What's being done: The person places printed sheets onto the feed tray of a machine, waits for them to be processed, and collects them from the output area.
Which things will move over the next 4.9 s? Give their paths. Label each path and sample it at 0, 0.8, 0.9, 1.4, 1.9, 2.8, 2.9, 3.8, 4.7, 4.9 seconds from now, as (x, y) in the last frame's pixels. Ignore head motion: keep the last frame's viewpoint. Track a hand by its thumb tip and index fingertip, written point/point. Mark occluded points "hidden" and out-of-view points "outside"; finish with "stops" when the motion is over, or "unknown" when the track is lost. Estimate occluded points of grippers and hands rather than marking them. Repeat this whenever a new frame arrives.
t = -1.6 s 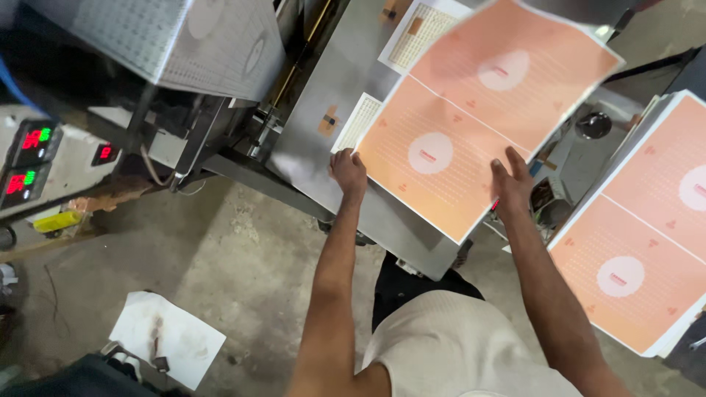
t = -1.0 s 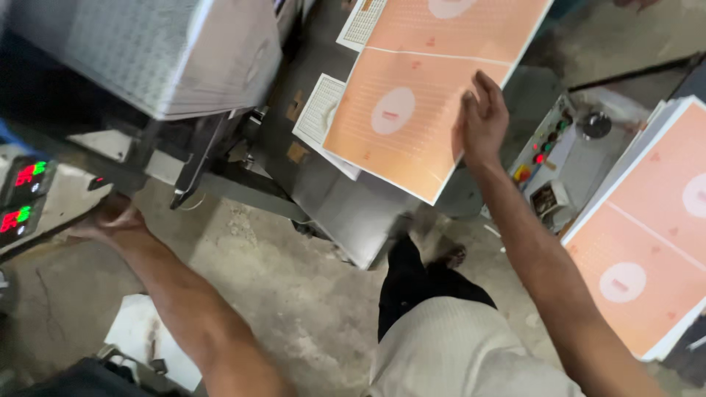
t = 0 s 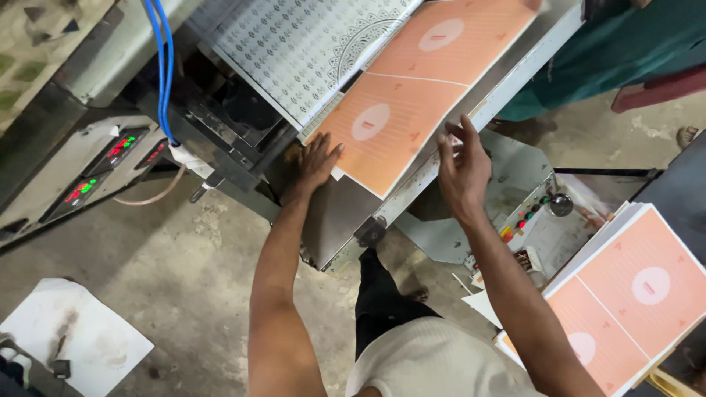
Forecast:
orange printed sheet: (415, 79) (402, 76) (402, 78) (390, 84) (390, 84) (390, 84) (390, 84) (390, 84) hidden hidden
orange printed sheet: (613, 316) (613, 316) (613, 316) (613, 316) (613, 316) (613, 316) (613, 316) (562, 151) (447, 81) (447, 81)
left hand: (341, 148)/(326, 132) (301, 127)/(293, 119) (299, 125)/(293, 119) (268, 173)/(267, 159) (337, 322)/(337, 325) (518, 330)/(527, 310) (524, 337)/(533, 322) (421, 194)/(418, 192) (331, 109)/(325, 112) (435, 150)/(437, 144)
right hand: (443, 139)/(465, 115) (477, 220)/(485, 211) (477, 222)/(483, 214) (475, 210)/(502, 199) (497, 199)/(524, 195) (538, 353)/(542, 354) (540, 356)/(542, 356) (594, 220)/(599, 205) (567, 261)/(572, 259) (594, 345)/(598, 349)

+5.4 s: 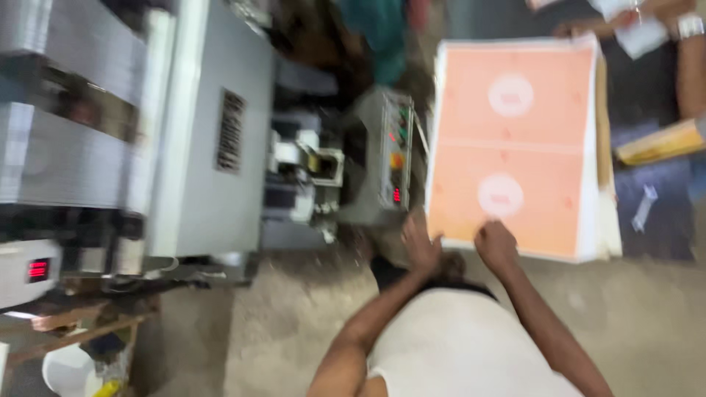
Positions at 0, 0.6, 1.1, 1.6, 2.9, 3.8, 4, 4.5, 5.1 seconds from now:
orange printed sheet: (507, 147) (428, 110) (302, 109) (256, 143) hidden (179, 182) (179, 182) hidden hidden
orange printed sheet: hidden (498, 130) (498, 130) (498, 130) (498, 130) (307, 102) (298, 131) (256, 142) hidden
left hand: (441, 235)/(421, 216) (325, 201)/(326, 188) (234, 222)/(234, 222) (210, 223)/(208, 227) (438, 217)/(428, 207) (238, 217)/(238, 217) (232, 217)/(229, 219) (196, 222)/(193, 229) (359, 205)/(348, 191)
right hand: (480, 231)/(483, 232) (477, 172)/(472, 155) (325, 138)/(331, 121) (274, 142)/(280, 129) (511, 221)/(522, 214) (320, 139)/(324, 123) (302, 147)/(306, 133) (289, 146)/(291, 138) (523, 209)/(525, 211)

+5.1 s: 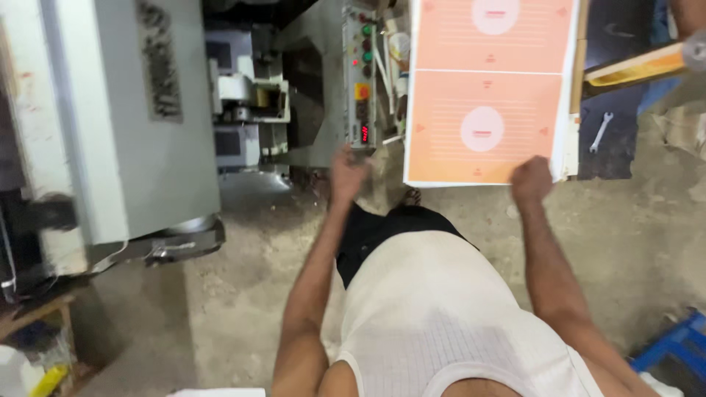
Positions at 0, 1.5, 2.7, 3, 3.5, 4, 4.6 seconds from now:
orange printed sheet: (489, 72) (261, 66) hidden hidden hidden (154, 132) hidden
orange printed sheet: hidden (502, 66) (502, 66) (502, 66) (500, 68) (285, 21) (219, 73)
left hand: (362, 164)/(348, 146) (213, 173)/(210, 174) (374, 150)/(354, 133) (440, 179)/(424, 159) (398, 135)/(394, 115) (234, 167)/(233, 167) (172, 171)/(171, 177)
right hand: (525, 163)/(527, 166) (297, 96)/(302, 72) (521, 156)/(523, 158) (487, 177)/(491, 177) (549, 129)/(551, 111) (347, 55)/(352, 31) (275, 75)/(278, 62)

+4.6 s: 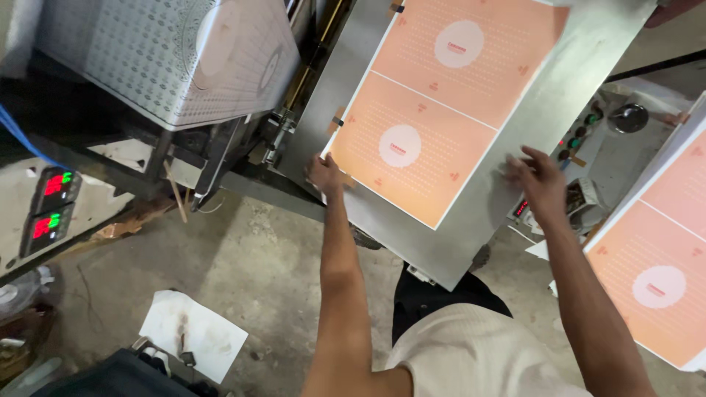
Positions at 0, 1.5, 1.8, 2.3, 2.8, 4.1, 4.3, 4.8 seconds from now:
orange printed sheet: (431, 99) hidden (394, 215) (394, 215) hidden hidden hidden hidden
orange printed sheet: (678, 226) outside outside (484, 146) (424, 128) stops
orange printed sheet: hidden (681, 249) (681, 249) (681, 249) (681, 249) outside outside (548, 131)
left hand: (328, 152)/(321, 155) (662, 341)/(660, 322) (540, 292)/(537, 274) (370, 173)/(365, 170) (322, 158)/(316, 158) (676, 345)/(672, 328) outside/(702, 323) (411, 194)/(403, 192)
right hand: (519, 162)/(524, 149) (703, 385)/outside (699, 341)/(690, 303) (515, 175)/(530, 161) (547, 207)/(549, 193) (692, 384)/outside outside (595, 192)/(610, 175)

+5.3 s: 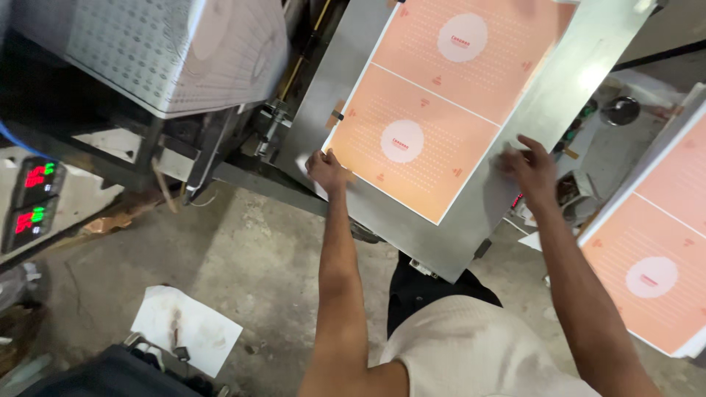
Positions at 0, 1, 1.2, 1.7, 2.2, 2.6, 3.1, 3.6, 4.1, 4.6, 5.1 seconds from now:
orange printed sheet: (435, 94) hidden hidden hidden (369, 90) hidden hidden hidden hidden hidden hidden
orange printed sheet: (673, 218) (673, 218) (673, 218) (657, 207) (516, 94) (436, 80) (356, 70) stops
orange printed sheet: hidden hidden hidden (667, 237) (667, 237) (667, 237) (667, 237) (667, 237) (675, 254) (640, 138) (462, 97)
left hand: (330, 151)/(324, 154) (554, 313)/(545, 282) (570, 323)/(572, 303) (628, 318)/(627, 297) (386, 173)/(382, 170) (328, 136)/(322, 134) (289, 129)/(285, 117) (543, 263)/(535, 232) (626, 319)/(622, 304) (503, 250)/(497, 234) (358, 154)/(352, 151)
right hand: (513, 153)/(518, 138) (589, 328)/(590, 330) (620, 344)/(621, 342) outside/(701, 311) (564, 176)/(578, 157) (484, 132)/(493, 117) (598, 238)/(601, 233) (618, 311)/(619, 314) (670, 366)/(698, 370) (698, 279)/(684, 250) (498, 147)/(510, 130)

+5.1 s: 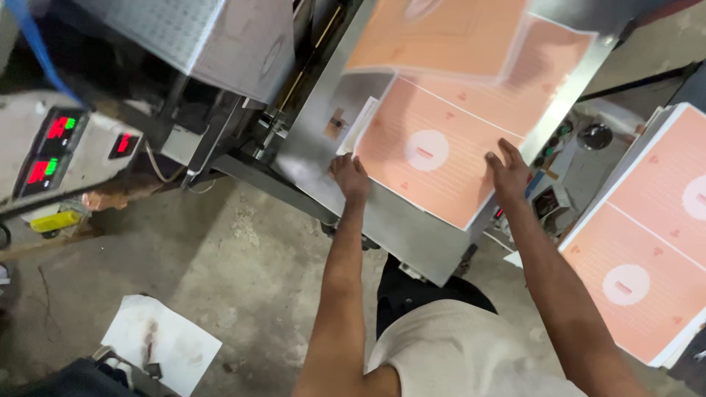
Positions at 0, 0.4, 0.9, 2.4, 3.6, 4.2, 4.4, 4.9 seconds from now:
orange printed sheet: (458, 110) (425, 93) hidden (357, 105) hidden hidden hidden hidden
orange printed sheet: (660, 237) (660, 237) (660, 237) (531, 95) hidden hidden hidden (416, 184)
orange printed sheet: hidden hidden hidden (641, 243) (641, 243) (641, 243) (643, 258) (622, 148)
left hand: (357, 159)/(352, 156) (317, 144)/(307, 143) (420, 189)/(418, 184) (394, 178)/(389, 177) (405, 145)/(403, 137) (574, 322)/(571, 302) (624, 327)/(620, 313) (506, 261)/(501, 246)
right hand: (490, 156)/(501, 141) (517, 189)/(517, 178) (646, 360)/(650, 366) (569, 180)/(587, 161) (647, 322)/(648, 327) (608, 342)/(610, 342) (658, 376)/(684, 377) (681, 294)/(675, 265)

